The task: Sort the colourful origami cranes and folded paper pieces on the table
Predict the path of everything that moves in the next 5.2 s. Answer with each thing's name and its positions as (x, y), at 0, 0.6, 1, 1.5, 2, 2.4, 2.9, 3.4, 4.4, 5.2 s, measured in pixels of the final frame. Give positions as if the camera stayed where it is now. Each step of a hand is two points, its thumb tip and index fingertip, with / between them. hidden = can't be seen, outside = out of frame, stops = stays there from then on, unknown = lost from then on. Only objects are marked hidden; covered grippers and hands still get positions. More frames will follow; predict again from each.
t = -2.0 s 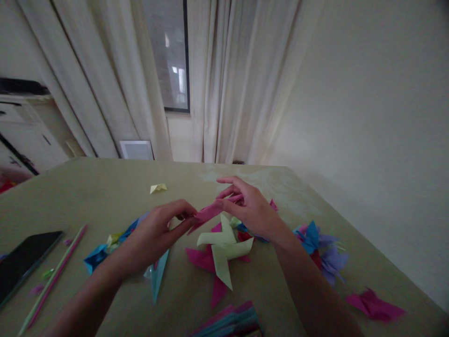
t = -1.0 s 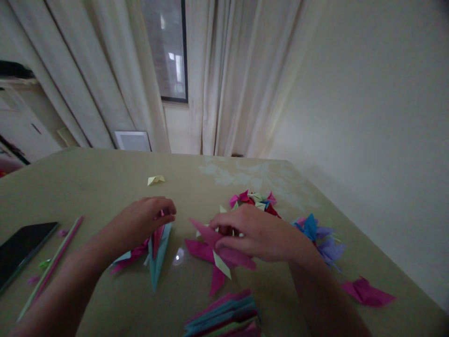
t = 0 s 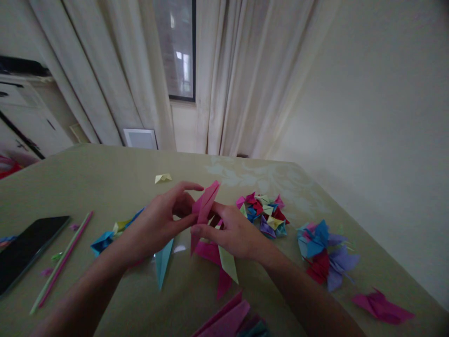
pink paper airplane: (204, 208) (192, 302) stops
light blue paper airplane: (163, 261) (163, 261) (166, 261) (166, 250) (193, 236) (198, 294) (205, 287) (205, 287) (205, 287) hidden
purple paper airplane: (151, 207) (151, 207) (151, 207) (151, 207) (151, 207) (157, 226) (166, 216) (198, 206) (200, 275) (200, 275)
magenta origami crane: hidden hidden hidden hidden (141, 244) (141, 244) (141, 244) (141, 244) (198, 221) (327, 215)
left hand: (200, 214)/(203, 192) (159, 233)/(162, 225) (174, 220)/(165, 230) (177, 231)/(176, 234) (160, 205)/(159, 206) (151, 216)/(157, 211) (165, 207)/(160, 213) (176, 203)/(174, 208) (196, 213)/(195, 215) (159, 214)/(156, 217)
right hand: (190, 228)/(193, 216) (208, 303)/(210, 289) (196, 285)/(203, 275) (186, 265)/(198, 254) (194, 251)/(198, 249) (193, 311)/(202, 285) (183, 263)/(184, 249) (201, 224)/(201, 229) (199, 227)/(196, 222) (329, 209)/(325, 213)

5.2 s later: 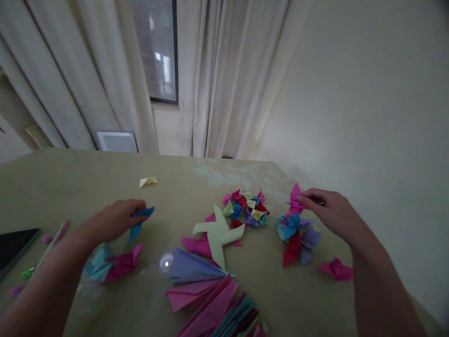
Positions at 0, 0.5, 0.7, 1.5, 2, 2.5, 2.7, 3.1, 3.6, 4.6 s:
magenta origami crane: (295, 200) (303, 214) (306, 221) (325, 256) (325, 256) hidden hidden hidden hidden hidden
blue origami crane: (140, 222) (206, 235) (214, 241) (316, 261) (316, 261) hidden hidden hidden hidden hidden
magenta origami crane: (123, 264) (123, 264) (125, 264) (128, 266) (201, 249) (283, 211) (293, 216) stops
light blue origami crane: (99, 264) (99, 264) (99, 264) (99, 264) (99, 264) (96, 258) (95, 256) (194, 264) (266, 230) (310, 240)
yellow origami boat: (106, 233) (106, 233) (106, 233) (106, 233) (106, 233) (106, 233) (106, 233) (106, 233) (139, 231) (189, 228)
blue origami boat: (75, 252) (75, 252) (75, 252) (75, 252) (75, 252) (75, 252) (75, 252) (75, 252) (75, 252) (171, 261)
left hand: (147, 217)/(144, 220) (205, 223)/(201, 225) (212, 226)/(209, 223) (123, 253)/(128, 257) (191, 268)/(186, 255) (119, 250)/(108, 235) (112, 259)/(120, 247) (187, 276)/(195, 257) (123, 245)/(120, 221) (183, 268)/(187, 250)
right hand: (297, 197)/(295, 201) (239, 214)/(235, 204) (211, 226)/(208, 219) (328, 215)/(323, 209) (219, 275)/(214, 243) (301, 230)/(293, 221) (312, 225)/(307, 215) (200, 294)/(204, 261) (273, 235)/(266, 230) (194, 257)/(192, 248)

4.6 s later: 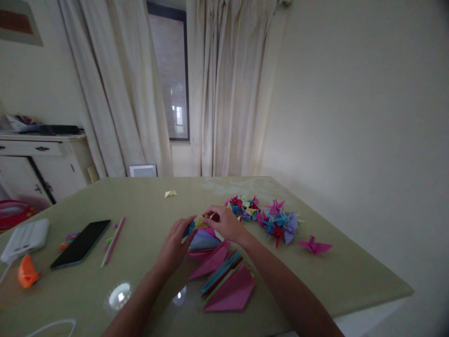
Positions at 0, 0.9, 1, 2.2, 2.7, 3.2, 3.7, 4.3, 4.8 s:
blue origami boat: (189, 228) (217, 200) (219, 201) hidden (238, 200) hidden hidden hidden hidden
small pale yellow origami boat: (170, 194) (170, 194) (170, 194) (216, 204) (249, 199) hidden hidden hidden hidden
stack of colourful paper airplanes: (229, 285) (229, 285) (229, 285) (229, 285) (229, 285) (229, 285) (229, 285) (221, 277) (212, 254)
left hand: (196, 231)/(198, 222) (218, 205)/(220, 192) (213, 201)/(213, 191) (220, 198)/(218, 206) (190, 217)/(189, 220) (186, 223)/(185, 230) (199, 233)/(202, 225) (214, 253)/(219, 246) (205, 265)/(211, 247)
right hand: (203, 222)/(201, 218) (214, 201)/(216, 200) (217, 200)/(219, 200) (219, 203)/(215, 202) (250, 193)/(248, 189) unknown

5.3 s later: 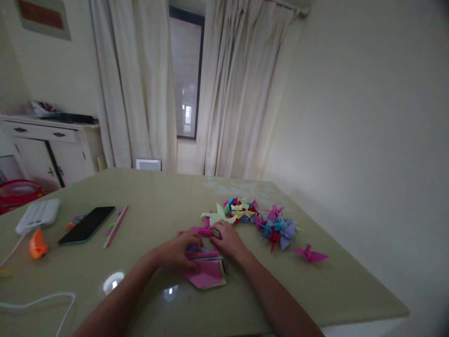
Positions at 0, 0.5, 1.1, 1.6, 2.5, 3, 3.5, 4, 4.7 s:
stack of colourful paper airplanes: (207, 261) (203, 249) (201, 251) (203, 246) (205, 241) (205, 236) (205, 229) (206, 228) (209, 229)
left hand: (196, 272)/(200, 254) (195, 255)/(203, 244) (194, 255)/(196, 248) (202, 247)/(202, 239) (204, 242)/(203, 247) (201, 233)/(202, 234) (200, 231)/(198, 221) (201, 231)/(195, 210) (199, 224)/(199, 226)
right hand: (209, 238)/(208, 232) (208, 246)/(210, 235) (208, 256)/(207, 243) (209, 250)/(208, 246) unknown

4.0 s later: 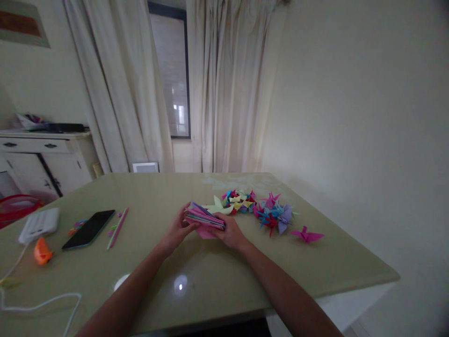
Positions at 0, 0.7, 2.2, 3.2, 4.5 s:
stack of colourful paper airplanes: (206, 220) (208, 221) (212, 231) (214, 227) (213, 209)
left hand: (200, 223)/(194, 205) (197, 216)/(199, 219) (204, 233)/(203, 221) (202, 228)/(204, 227) (196, 220)/(197, 219)
right hand: (206, 230)/(207, 222) (206, 230)/(208, 212) (213, 218)/(210, 223) (213, 222)/(211, 220) (216, 212)/(219, 211)

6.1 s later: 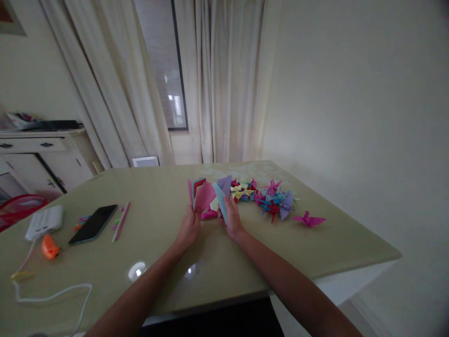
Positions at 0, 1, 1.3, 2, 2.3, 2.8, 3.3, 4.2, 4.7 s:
stack of colourful paper airplanes: (209, 197) (213, 199) (215, 198) (216, 202) (214, 204) (213, 204) (212, 209) (213, 215) (217, 224)
left hand: (199, 209)/(199, 212) (203, 214)/(204, 211) (203, 212)/(204, 217) (203, 213)/(203, 220) (203, 215)/(203, 219) (203, 215)/(202, 218) (204, 217)/(201, 218) (209, 221)/(205, 219) (216, 227)/(216, 230)
right hand: (224, 195)/(220, 202) (217, 199)/(216, 203) (219, 200)/(224, 191) (221, 198)/(228, 194) (218, 200)/(221, 203) (220, 199)/(226, 191) (215, 206)/(217, 192) (209, 209)/(215, 206) (208, 222)/(211, 220)

